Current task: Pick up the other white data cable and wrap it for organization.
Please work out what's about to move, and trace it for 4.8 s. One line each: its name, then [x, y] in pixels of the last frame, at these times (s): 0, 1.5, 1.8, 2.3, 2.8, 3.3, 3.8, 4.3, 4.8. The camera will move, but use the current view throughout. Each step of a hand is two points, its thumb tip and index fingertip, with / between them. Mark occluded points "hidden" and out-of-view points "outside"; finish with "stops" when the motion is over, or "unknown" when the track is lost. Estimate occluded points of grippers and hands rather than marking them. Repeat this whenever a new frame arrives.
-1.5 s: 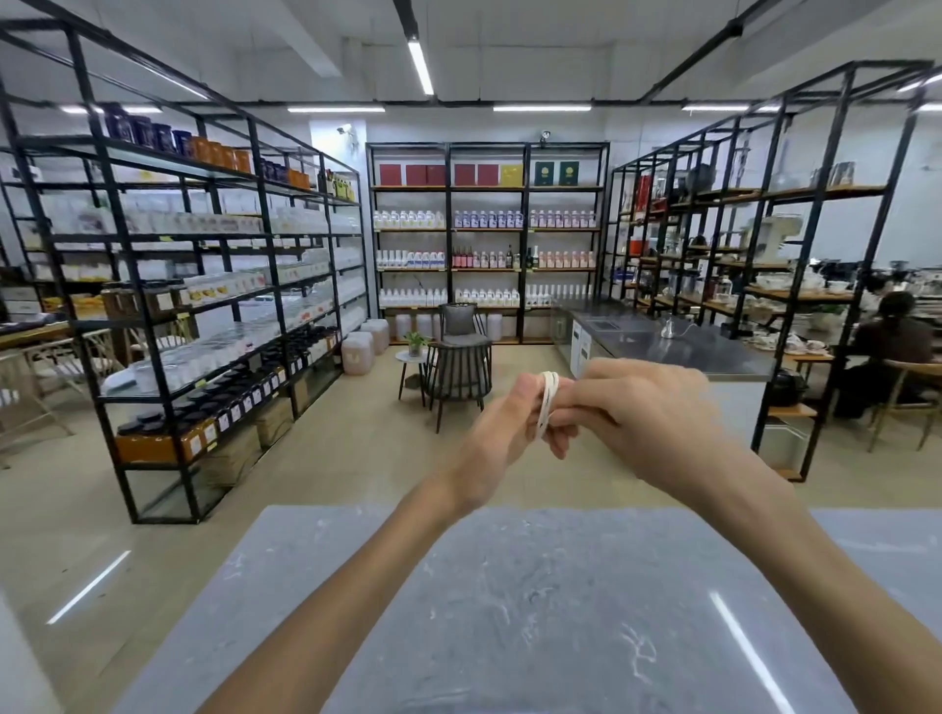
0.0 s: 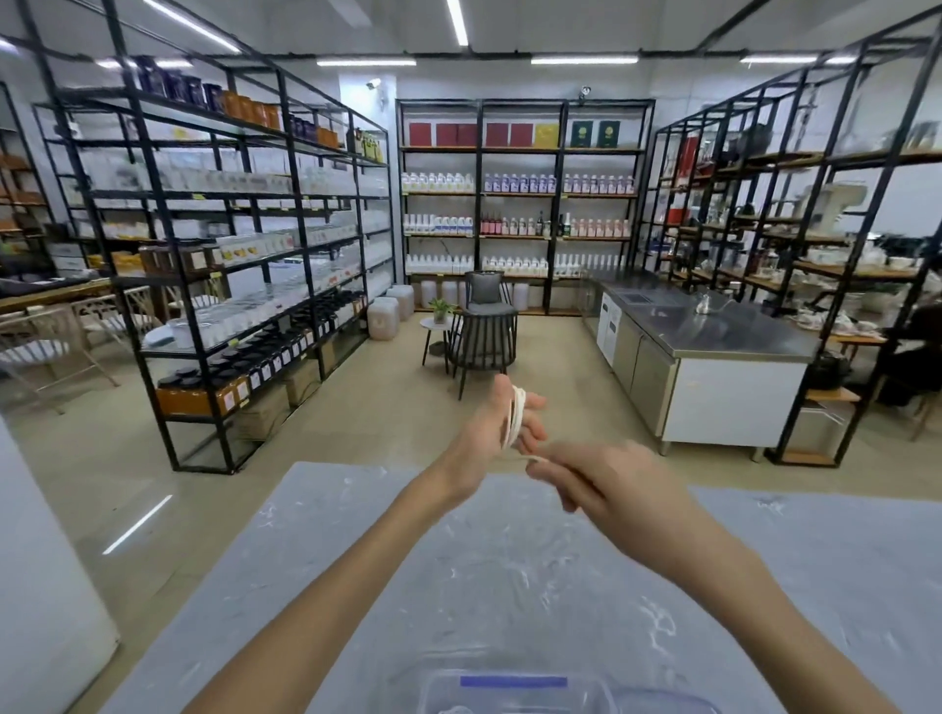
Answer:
white data cable: [515, 418] [533, 432] [541, 442] [548, 468] [528, 466] [532, 478] [528, 466] [543, 452] [506, 465]
left hand: [497, 368]/[550, 411] [514, 403]/[529, 421] [513, 439]/[528, 453] [522, 444]/[512, 466] [510, 434]/[519, 452] [514, 440]/[530, 467] [509, 434]/[529, 426] [512, 429]/[536, 431] [487, 433]/[503, 432]
right hand: [535, 464]/[544, 486] [557, 427]/[535, 405] [555, 432]/[540, 423] [559, 448]/[542, 440] [539, 449]/[518, 436] [529, 484]/[514, 475] [533, 482]/[529, 435] [589, 410]/[580, 407] [532, 473]/[514, 457]

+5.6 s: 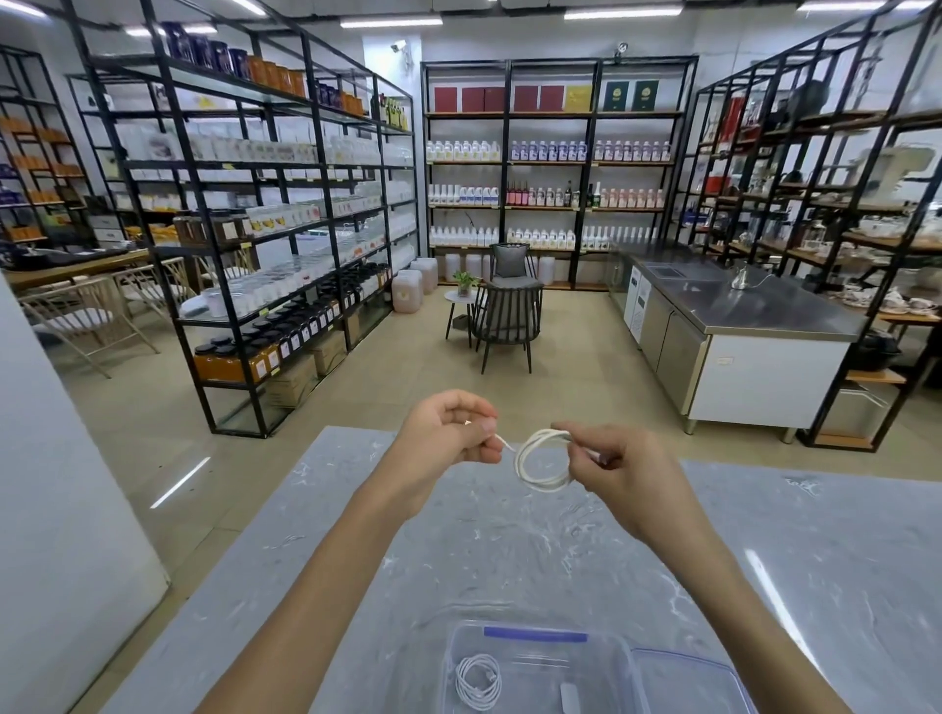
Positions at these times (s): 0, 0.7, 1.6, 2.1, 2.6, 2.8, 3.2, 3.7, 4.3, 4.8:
white data cable: [545, 459] [533, 450] [520, 494] [562, 479] [582, 509] [572, 508] [574, 518] [554, 526] [556, 533] [526, 612]
left hand: [490, 425]/[493, 418] [517, 434]/[528, 445] [505, 478]/[517, 481] [545, 460]/[557, 470] [561, 495]/[578, 510] [554, 495]/[569, 505] [553, 512]/[567, 511] [533, 515]/[543, 525] [535, 537]/[549, 543] [511, 611]/[521, 613]
right hand: [571, 449]/[546, 427] [557, 430]/[552, 403] [546, 477]/[536, 456] [634, 492]/[635, 465] [621, 517]/[620, 475] [594, 524]/[584, 500] [577, 516]/[591, 468] [591, 533]/[566, 516] [592, 519]/[612, 517] [553, 621]/[545, 624]

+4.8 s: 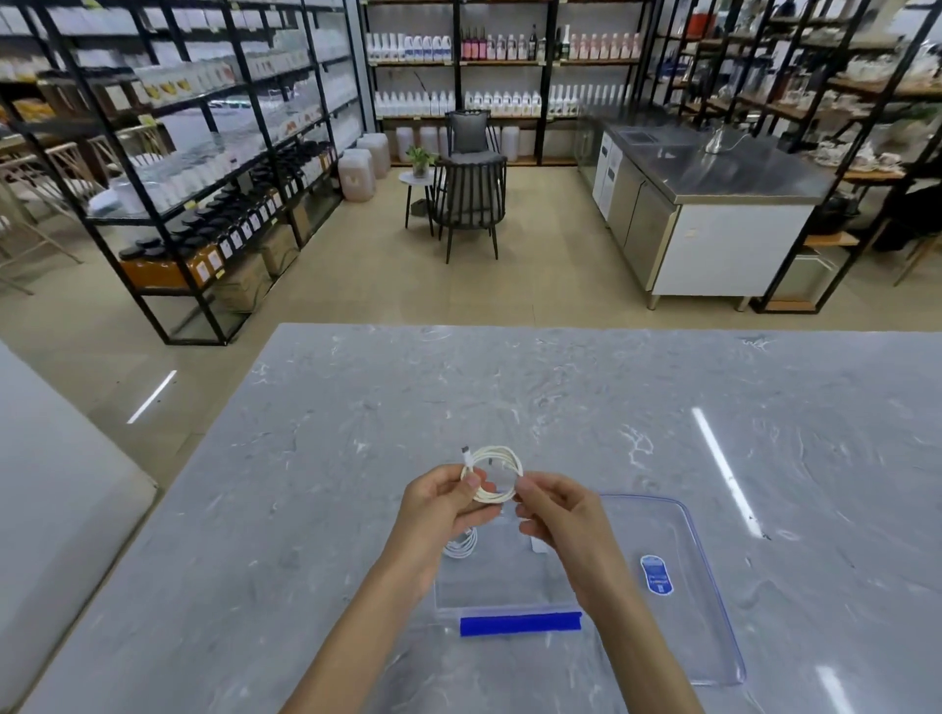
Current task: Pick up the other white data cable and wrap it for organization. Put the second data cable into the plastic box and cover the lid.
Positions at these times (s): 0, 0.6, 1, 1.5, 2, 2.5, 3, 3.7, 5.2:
white data cable: [493, 474] [496, 525] [501, 530] stops
clear plastic lid with blue label: [656, 580] [656, 580] [656, 580] [656, 580] [663, 579] [700, 544] [536, 499] [512, 535] [511, 540]
left hand: [479, 475]/[489, 476] [432, 554]/[419, 512] [426, 562]/[417, 516] [453, 509]/[437, 472] [624, 502]/[615, 485] [645, 469]/[625, 465] [448, 473]/[438, 499] [425, 536]/[420, 542] [430, 537]/[413, 510]
right hand: [520, 479]/[513, 483] [521, 536]/[514, 548] [527, 532]/[522, 543] [603, 545]/[586, 534] [715, 682]/[723, 663] [731, 644]/[774, 610] [627, 503]/[620, 486] [593, 531]/[609, 510] [595, 533]/[609, 508]

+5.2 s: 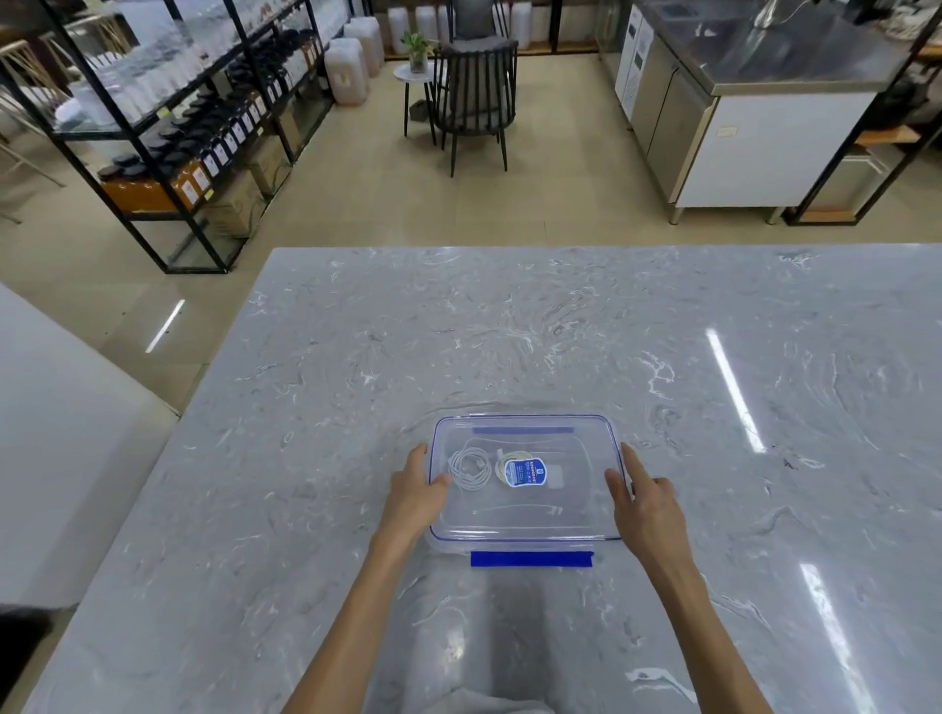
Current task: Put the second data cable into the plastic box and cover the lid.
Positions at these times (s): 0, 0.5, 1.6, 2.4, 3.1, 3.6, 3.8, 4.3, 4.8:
clear plastic box with blue latches: [527, 492] [527, 492] [527, 492] [527, 492] [527, 492] [527, 492] [527, 492] [522, 479] [507, 470]
clear plastic lid with blue label: [525, 474] [533, 481] [532, 479] [529, 482] [532, 477] [531, 475] [530, 472] [526, 469] [507, 460]
left hand: [443, 471]/[425, 444] [453, 479]/[448, 468] [518, 439]/[523, 416] [500, 488]/[505, 463] [497, 563]/[490, 503] [492, 541]/[496, 508] [488, 541]/[494, 506] [508, 515]/[492, 488] [509, 433]/[509, 387]
right hand: [613, 467]/[628, 442] [619, 474]/[630, 451] [523, 478]/[557, 443] [578, 501]/[575, 461] [567, 559]/[573, 509] [580, 545]/[571, 510] [581, 532]/[568, 510] [590, 436]/[593, 432] [503, 548]/[493, 525]

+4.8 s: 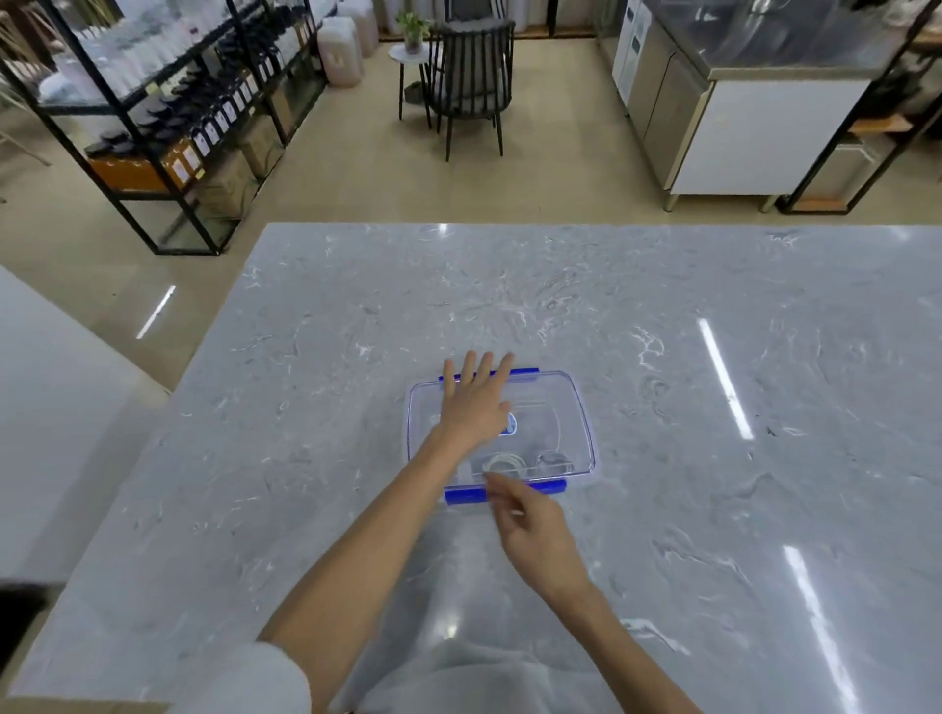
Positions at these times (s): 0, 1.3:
clear plastic box with blue latches: [500, 436] [511, 280]
clear plastic lid with blue label: [500, 425] [510, 274]
left hand: [503, 399]/[503, 355] [483, 347]/[481, 297]
right hand: [496, 503]/[486, 483] [536, 335]/[545, 297]

